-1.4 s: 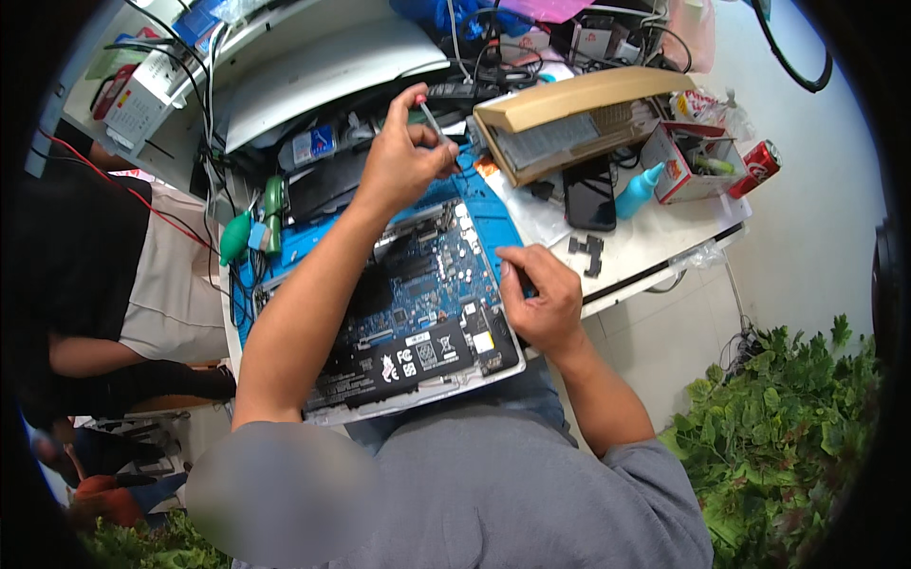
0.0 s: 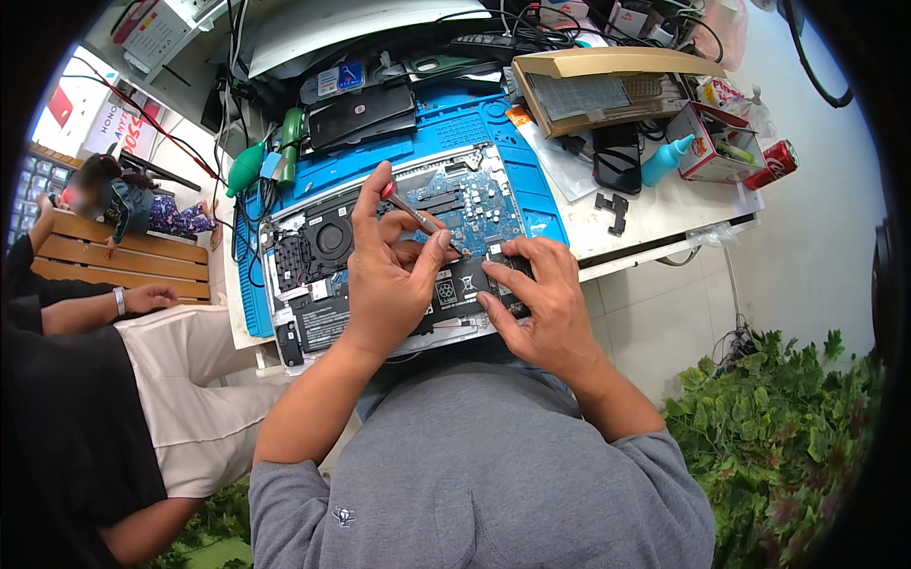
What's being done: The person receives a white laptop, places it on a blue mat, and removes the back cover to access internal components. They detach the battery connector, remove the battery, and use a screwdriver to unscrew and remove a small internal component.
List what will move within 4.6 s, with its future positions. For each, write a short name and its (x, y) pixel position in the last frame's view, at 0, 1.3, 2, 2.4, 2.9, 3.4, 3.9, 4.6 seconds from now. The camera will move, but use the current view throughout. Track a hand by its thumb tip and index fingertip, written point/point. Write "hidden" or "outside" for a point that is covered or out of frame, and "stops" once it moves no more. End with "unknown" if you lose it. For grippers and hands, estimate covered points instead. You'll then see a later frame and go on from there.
silver precision screwdriver with red cap: (420, 218) (456, 238) (407, 229) (388, 236) (360, 252) (260, 289) (256, 295) (269, 295)
left hand: (442, 236)/(382, 169) (466, 255)/(456, 207) (436, 245)/(360, 173) (430, 257)/(338, 188) (399, 272)/(311, 211) (292, 294)/(214, 259) (277, 297)/(220, 267) (289, 297)/(232, 268)
right hand: (490, 302)/(494, 269) (476, 265)/(473, 252) (483, 260)/(485, 259) (481, 262)/(481, 265) (455, 267)/(452, 271) (342, 302)/(341, 291) (311, 301)/(308, 292) (328, 287)/(317, 284)

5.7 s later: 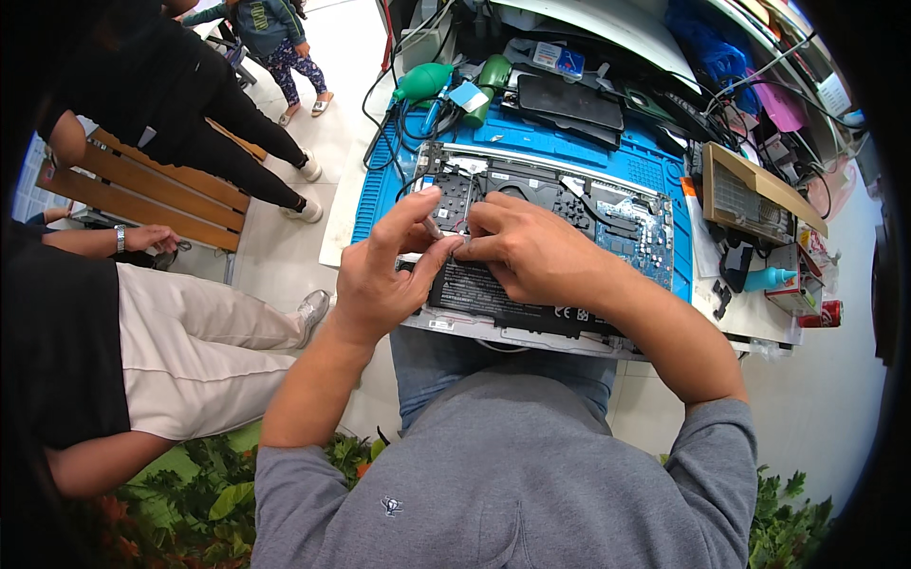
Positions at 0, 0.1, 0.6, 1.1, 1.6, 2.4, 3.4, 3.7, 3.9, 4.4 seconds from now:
silver precision screwdriver with red cap: (434, 229) (448, 233) (448, 242) (442, 223) (459, 219) (396, 204) (453, 209) (459, 210) (430, 206) (421, 222)
left hand: (445, 242)/(426, 192) (453, 244)/(450, 196) (451, 238)/(467, 215) (421, 230)/(447, 213) (445, 237)/(472, 212) (416, 210)/(395, 136) (482, 221)/(444, 138) (487, 220)/(444, 139) (463, 213)/(414, 137) (450, 227)/(401, 154)
right hand: (496, 264)/(463, 254) (500, 266)/(467, 254) (498, 417)/(491, 405) (701, 259)/(700, 248) (679, 202)/(675, 197) (678, 200)/(680, 196) (546, 267)/(548, 257) (522, 261)/(523, 252) (515, 262)/(511, 253) (509, 264)/(504, 253)

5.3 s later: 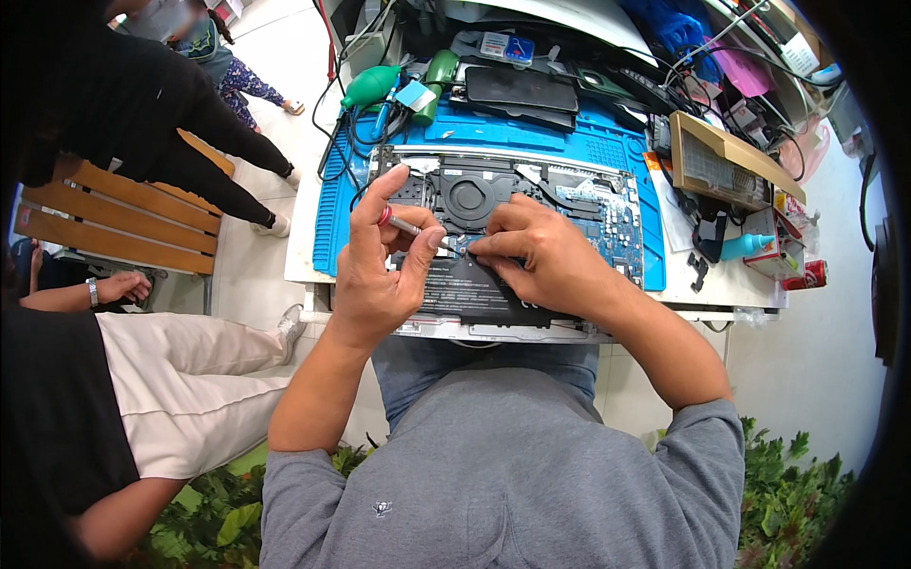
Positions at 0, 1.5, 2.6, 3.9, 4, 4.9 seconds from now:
silver precision screwdriver with red cap: (416, 232) (432, 236) (461, 235) hidden hidden hidden
left hand: (439, 235)/(397, 168) (454, 242)/(431, 178) (476, 244)/(487, 182) (468, 238)/(470, 222) (469, 237)/(470, 221) (457, 238)/(460, 227)

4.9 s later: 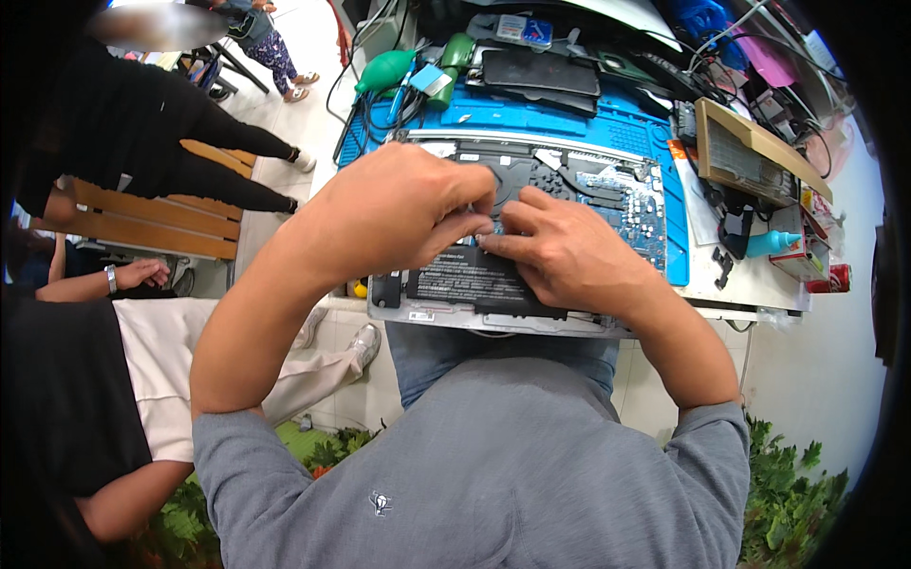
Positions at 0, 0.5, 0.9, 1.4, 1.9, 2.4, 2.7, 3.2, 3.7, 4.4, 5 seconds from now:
silver precision screwdriver with red cap: hidden hidden hidden hidden hidden (407, 247) (389, 254) (395, 250) hidden hidden (426, 234)
left hand: (470, 224)/(474, 213) (469, 230)/(489, 219) (474, 228)/(501, 209) (462, 240)/(491, 228) (434, 242)/(451, 190) (418, 262)/(380, 194) (398, 267)/(352, 204) (412, 265)/(368, 201) (443, 261)/(433, 215) (446, 259)/(440, 211) (438, 244)/(428, 189)
right hand: (525, 262)/(496, 243) (536, 291)/(513, 260) (559, 337)/(553, 312) (648, 310)/(653, 294) (632, 317)/(642, 300) (632, 323)/(641, 307) (630, 326)/(641, 306) (635, 321)/(644, 306) (637, 316)/(645, 302) (638, 314)/(645, 300) (656, 307)/(660, 299)

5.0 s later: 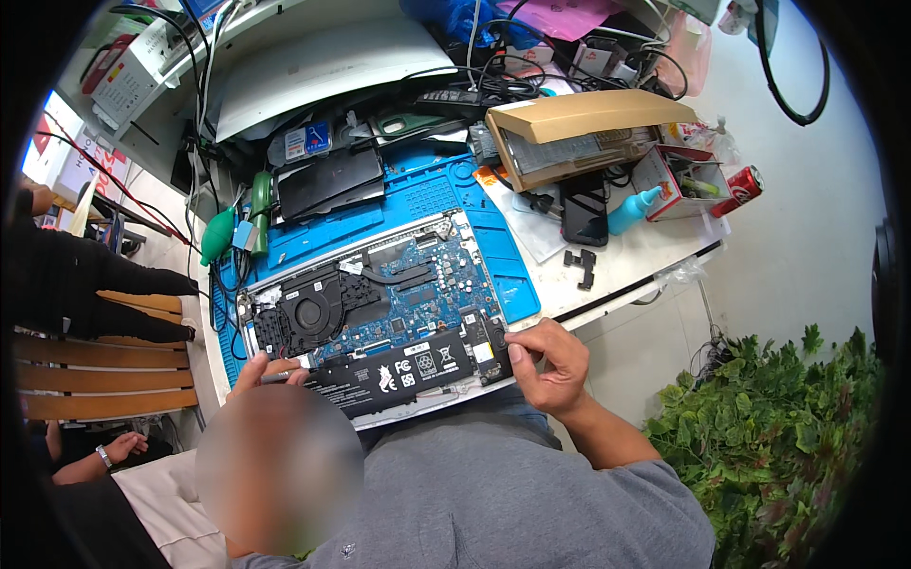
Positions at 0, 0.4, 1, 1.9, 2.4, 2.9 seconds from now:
silver precision screwdriver with red cap: (280, 377) (285, 371) (263, 396) (263, 400) (277, 402) (282, 402)
left hand: (300, 376)/(261, 349) (303, 368)/(273, 340) (283, 394)/(222, 366) (286, 398)/(220, 368) (301, 400)/(234, 367) (308, 400)/(239, 366)
right hand: (515, 347)/(513, 339) (543, 298)/(541, 285) (500, 199)/(491, 197) (504, 219)/(509, 210) (482, 356)/(480, 349) (461, 328)/(458, 322)

